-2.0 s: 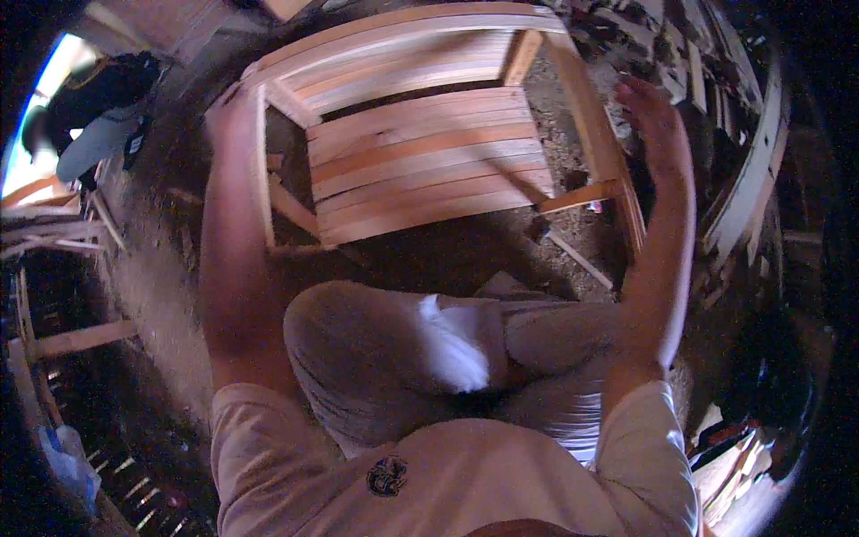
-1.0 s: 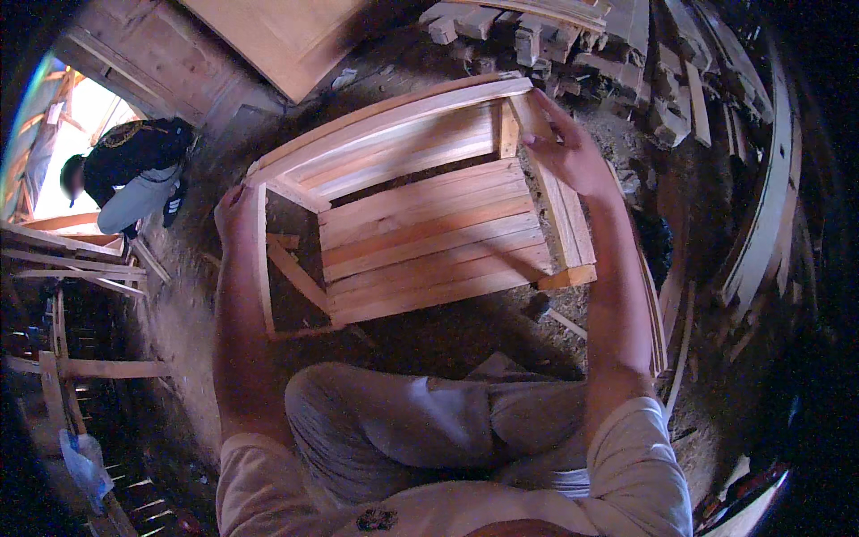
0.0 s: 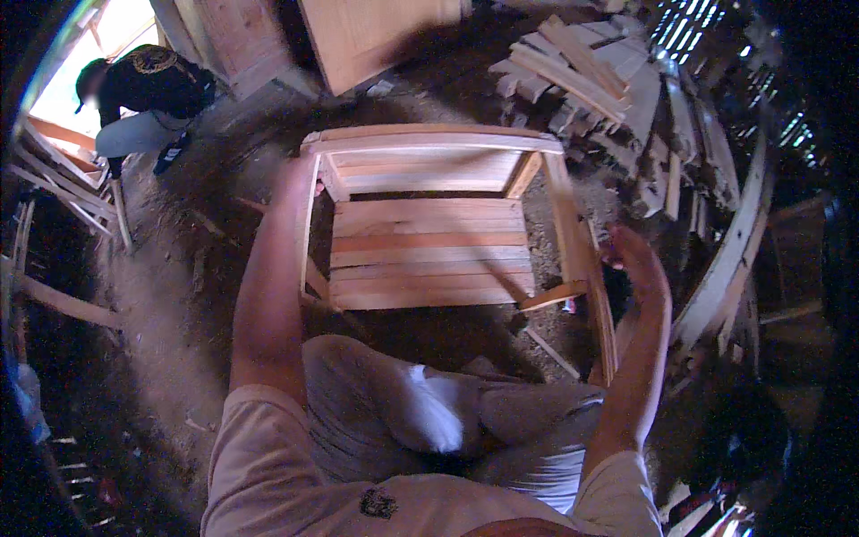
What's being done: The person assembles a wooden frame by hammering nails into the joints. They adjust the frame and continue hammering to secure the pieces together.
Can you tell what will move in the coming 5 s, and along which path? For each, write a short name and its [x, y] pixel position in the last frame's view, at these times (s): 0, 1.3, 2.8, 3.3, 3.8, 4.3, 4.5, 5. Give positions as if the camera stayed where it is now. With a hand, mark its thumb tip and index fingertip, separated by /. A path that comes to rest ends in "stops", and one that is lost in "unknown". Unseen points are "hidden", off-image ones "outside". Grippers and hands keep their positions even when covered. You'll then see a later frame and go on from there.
wooden slatted chair frame: [429, 222] [433, 223] [431, 224] [431, 224] [431, 224] [426, 219] [406, 211] [402, 194]
left hand: [314, 147]/[317, 161] [302, 220]/[315, 228] [487, 354]/[491, 351] [526, 369]/[519, 358] [279, 197]/[279, 203] [312, 197]/[313, 205] [293, 212]/[300, 222] [317, 229]/[327, 229]
right hand: [618, 229]/[607, 233] [541, 321]/[554, 294] [533, 475]/[616, 439] [536, 475]/[616, 438] [555, 355]/[606, 318] [563, 245]/[578, 237] [546, 215]/[555, 209] [520, 189]/[538, 159]

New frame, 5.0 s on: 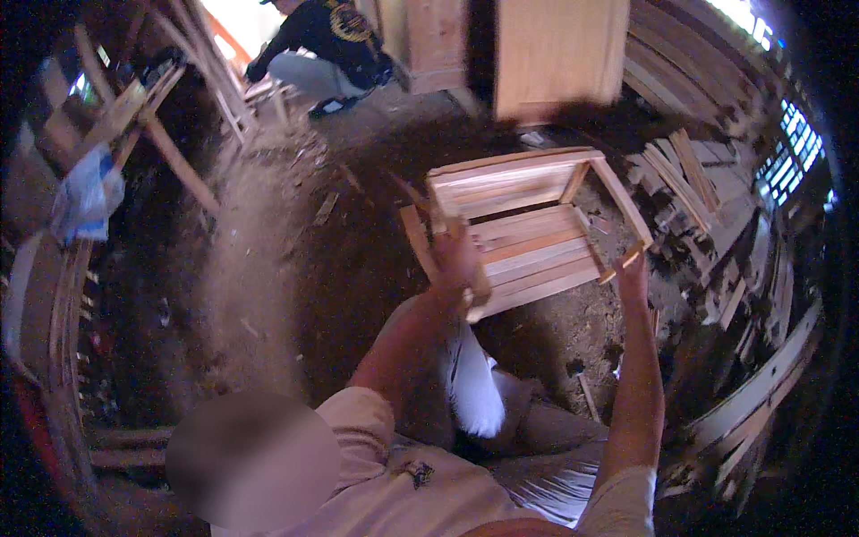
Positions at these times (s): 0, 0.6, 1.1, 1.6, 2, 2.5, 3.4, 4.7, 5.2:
wooden slatted chair frame: [526, 231] [547, 261] [549, 270] [546, 272] [546, 272] [559, 262] [552, 261] stops
left hand: [461, 223]/[465, 228] [564, 289]/[537, 298] [583, 315]/[550, 316] [523, 371]/[524, 357] [506, 228]/[506, 222] [526, 237]/[516, 214] [525, 243]/[523, 222] stops
right hand: [615, 260]/[635, 243] [565, 364]/[583, 340] [579, 361]/[596, 353] [586, 382]/[592, 366] [583, 409]/[596, 401] [617, 377]/[623, 376] [553, 213]/[547, 227] [558, 208]/[561, 204] [559, 203]/[561, 199]

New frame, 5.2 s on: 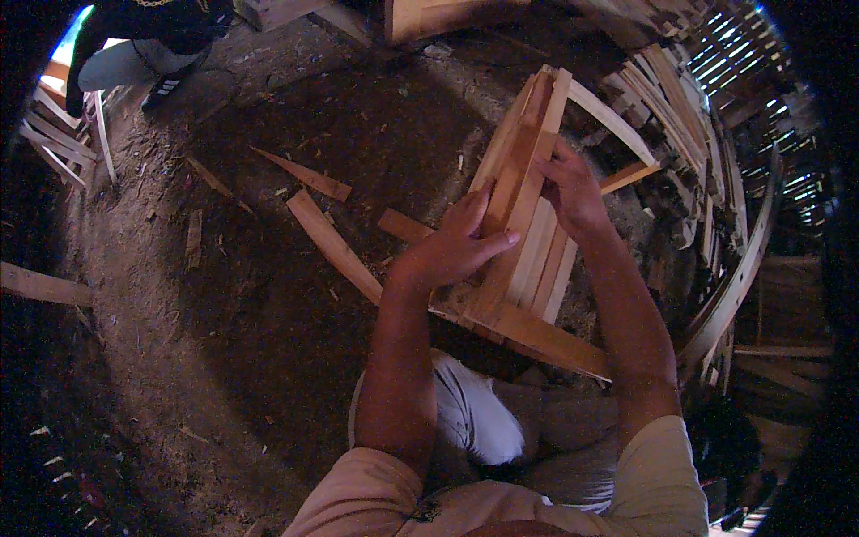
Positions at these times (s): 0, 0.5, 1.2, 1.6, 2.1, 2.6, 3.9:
left hand: [518, 237]/[492, 183] [515, 236]/[488, 185] [513, 235]/[487, 183] [517, 234]/[502, 187] [497, 226]/[476, 201] [484, 213]/[459, 163] [561, 442]/[529, 446]
right hand: [544, 155]/[535, 139] [538, 156]/[535, 140] [539, 156]/[527, 147] [536, 154]/[524, 146] [646, 242]/[643, 220] [649, 366]/[649, 358] [628, 303]/[626, 303]

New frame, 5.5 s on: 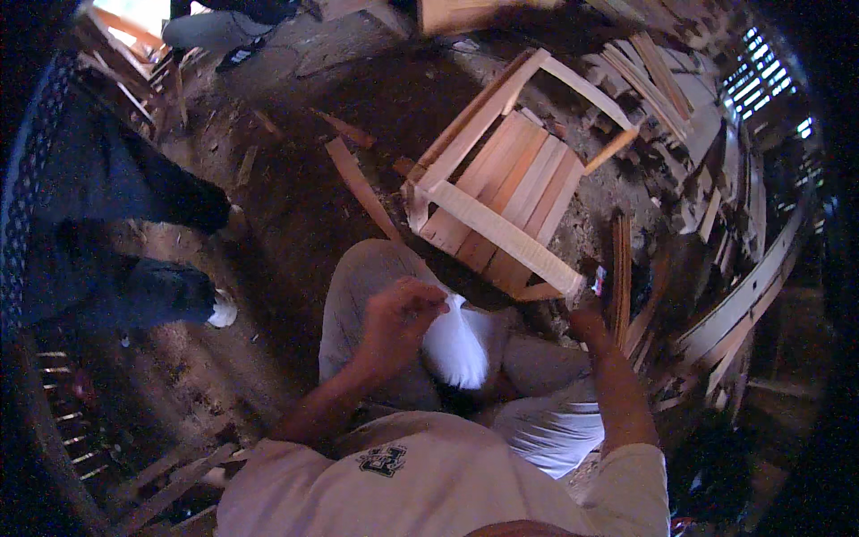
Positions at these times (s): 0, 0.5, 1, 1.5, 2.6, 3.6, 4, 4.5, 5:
wooden-handled hammer: [582, 298] [612, 281] [659, 249] [547, 114] [521, 151] [516, 123] stops
small metal nails: [444, 303] [371, 97] [405, 128] [418, 137] [448, 167] [456, 171] [432, 141] [420, 144] [418, 143]
left hand: [435, 307]/[437, 301] [372, 97]/[370, 91] [404, 129]/[404, 123] [417, 137]/[421, 131] [446, 170]/[453, 161] [449, 175]/[456, 170] [428, 142]/[432, 134] [419, 140]/[422, 132] [418, 140]/[420, 134]
right hand: [578, 331]/[579, 323] [599, 332]/[604, 324] [672, 289]/[669, 295] [542, 147]/[554, 160] [507, 191]/[515, 207] [493, 142]/[506, 150] stops

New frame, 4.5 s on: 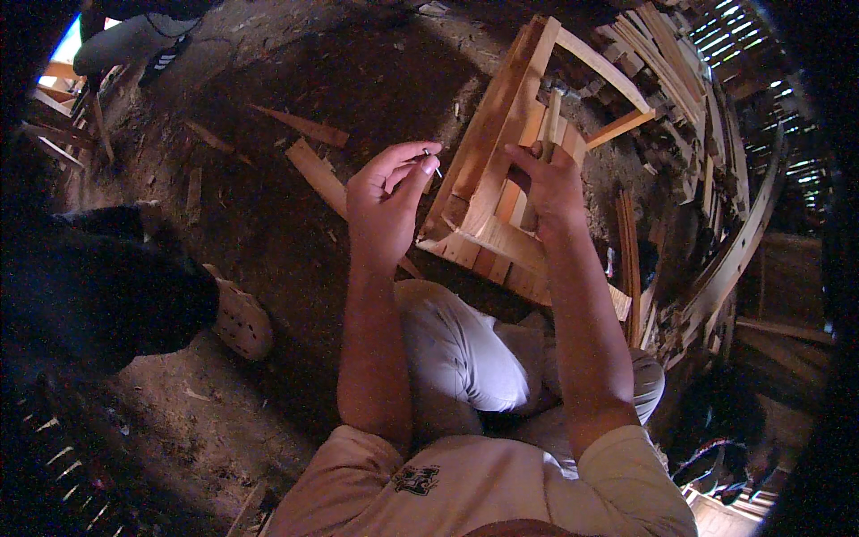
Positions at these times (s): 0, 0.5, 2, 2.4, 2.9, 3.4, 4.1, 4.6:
small metal nails: [434, 164] [429, 162] [429, 161] [428, 160] [428, 159] [427, 160] [450, 179] [474, 196]
left hand: [433, 159]/[433, 146] [429, 159]/[429, 148] [431, 162]/[431, 150] [430, 163]/[430, 152] [428, 162]/[428, 151] [428, 161]/[427, 150] [445, 175]/[448, 160] [461, 209]/[475, 188]
right hand: [510, 145]/[526, 151] [511, 148]/[525, 154] [506, 149]/[520, 154] [508, 144]/[519, 149] [506, 145]/[517, 151] [505, 144]/[516, 154] [509, 143]/[517, 151] [502, 145]/[509, 149]

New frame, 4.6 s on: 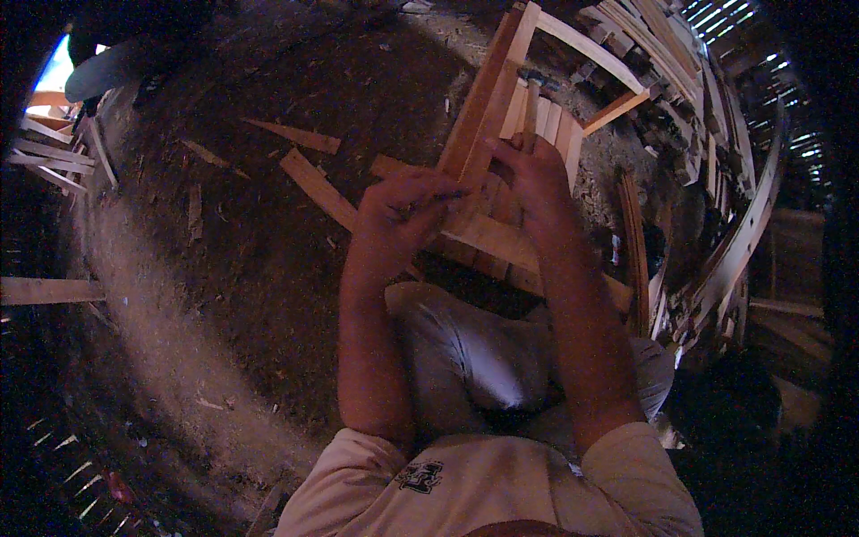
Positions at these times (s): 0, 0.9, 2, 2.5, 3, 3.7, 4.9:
wooden slatted chair frame: [513, 154] [517, 148] [526, 155] [540, 160] [544, 158] [550, 164] [553, 163]
wooden-handled hammer: [530, 121] [534, 118] [535, 121] [508, 121] [524, 114] [523, 108] [534, 251]
small metal nails: [459, 196] [466, 193] [467, 195] [444, 205] [456, 192] stops
left hand: [446, 210]/[458, 188] [459, 202]/[462, 186] [458, 198]/[461, 188] [438, 202]/[438, 193] [453, 189]/[447, 180] [445, 195]/[439, 190] [446, 191]/[443, 189]
right hand: [488, 141]/[496, 144] [496, 141]/[515, 142] [492, 144]/[509, 148] [466, 146]/[487, 149] [475, 135]/[496, 135] [480, 122]/[499, 136] [546, 313]/[554, 287]

